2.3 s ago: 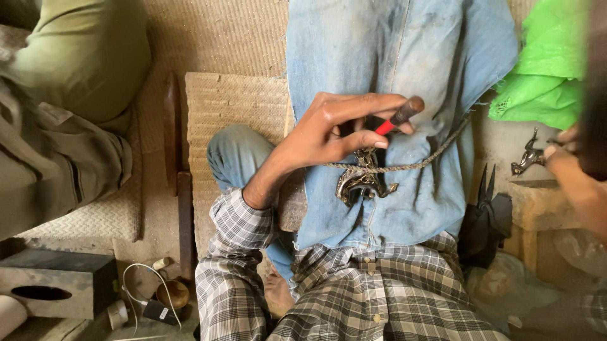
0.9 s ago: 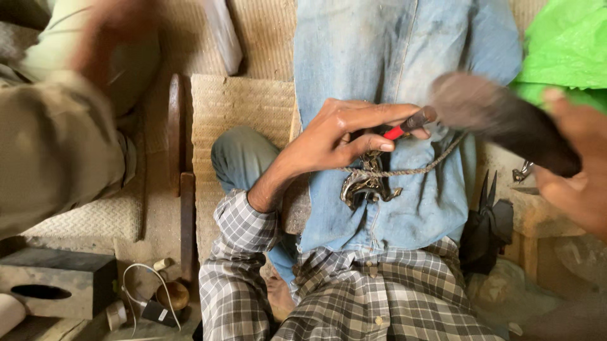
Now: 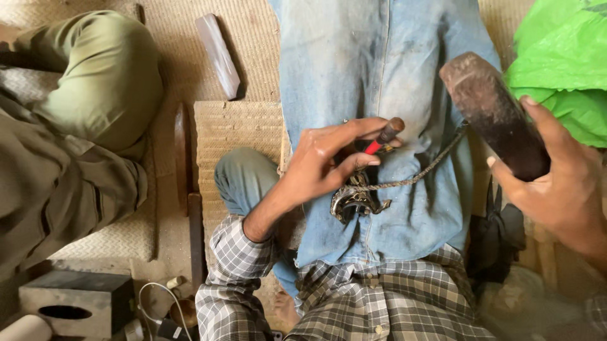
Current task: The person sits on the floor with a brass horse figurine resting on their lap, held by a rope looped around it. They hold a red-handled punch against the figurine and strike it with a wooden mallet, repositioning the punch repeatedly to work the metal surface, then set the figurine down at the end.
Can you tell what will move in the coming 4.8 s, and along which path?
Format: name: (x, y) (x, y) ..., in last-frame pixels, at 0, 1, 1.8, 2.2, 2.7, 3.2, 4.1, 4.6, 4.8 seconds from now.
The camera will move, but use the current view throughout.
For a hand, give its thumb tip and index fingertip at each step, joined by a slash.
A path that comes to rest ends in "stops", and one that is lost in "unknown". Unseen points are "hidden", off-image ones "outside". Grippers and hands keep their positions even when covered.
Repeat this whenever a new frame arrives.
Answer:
dark wooden mallet: (496, 117) (521, 118) (482, 126) (447, 135) (501, 93) (457, 127) (472, 120) (539, 116) (448, 131)
left hand: (376, 158)/(387, 116) (373, 170)/(388, 135) (375, 161)/(387, 118) (375, 163)/(385, 122) (377, 159)/(389, 119) (379, 158)/(394, 116) (370, 153)/(375, 115) (377, 152)/(383, 117) (379, 154)/(389, 116)
right hand: (494, 158)/(531, 99) (491, 171)/(521, 127) (501, 166)/(519, 117) (503, 165)/(486, 133) (490, 158)/(503, 90) (500, 161)/(491, 103) (491, 155)/(503, 101) (487, 149)/(502, 149) (493, 165)/(493, 136)

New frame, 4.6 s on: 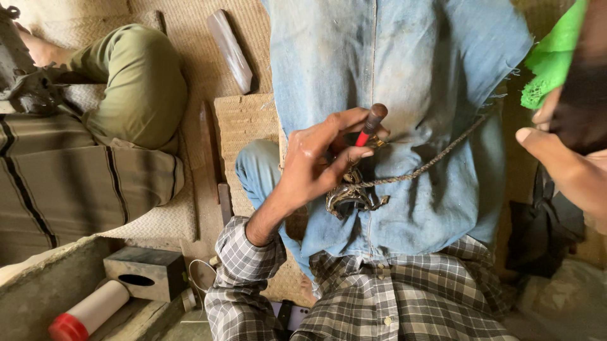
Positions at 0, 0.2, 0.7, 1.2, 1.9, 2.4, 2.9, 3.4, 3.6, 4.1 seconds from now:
red-handled metal punch: (371, 125) (373, 130) (367, 118) (366, 116) (369, 115) (305, 152) (314, 169) hidden hidden hidden
dark wooden mallet: (586, 85) (462, 114) (562, 65) (470, 83) (492, 68) (496, 129) (461, 149) (383, 185) (355, 194) (368, 179)
left hand: (367, 150)/(368, 114) (370, 152)/(375, 113) (364, 148)/(361, 107) (364, 144)/(363, 103) (367, 143)/(369, 98) (327, 160)/(295, 141) (337, 169)/(299, 168) (340, 170)/(273, 173) (345, 182)/(327, 173) (342, 177)/(287, 192)
right hand: (516, 129)/(536, 128) (518, 151)/(515, 119) (505, 130)/(519, 82) (523, 128)/(497, 67) (514, 134)/(510, 40) (502, 197)/(516, 96) (475, 203)/(491, 135) (459, 177)/(366, 185) (445, 196)/(368, 203) (477, 175)/(366, 174)

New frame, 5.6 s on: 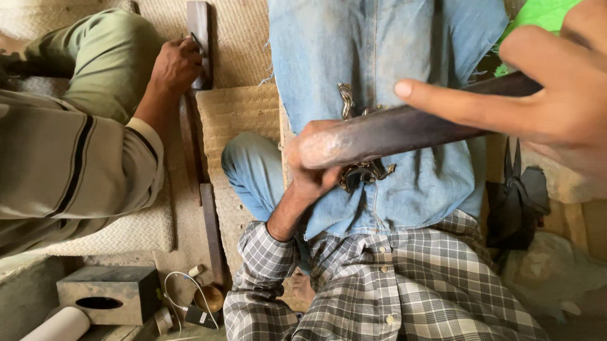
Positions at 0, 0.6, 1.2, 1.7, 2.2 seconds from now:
dark wooden mallet: (422, 123) (425, 124) (422, 122) (408, 99) (400, 120)
left hand: (341, 163)/(312, 150) (343, 156)/(330, 141) (342, 156)/(320, 142) (342, 150)/(306, 128) (345, 148)/(331, 129)
right hand: (502, 102)/(422, 96) (506, 114)/(424, 99) (523, 112)/(429, 96) (511, 87)/(428, 56) (481, 86)/(394, 91)

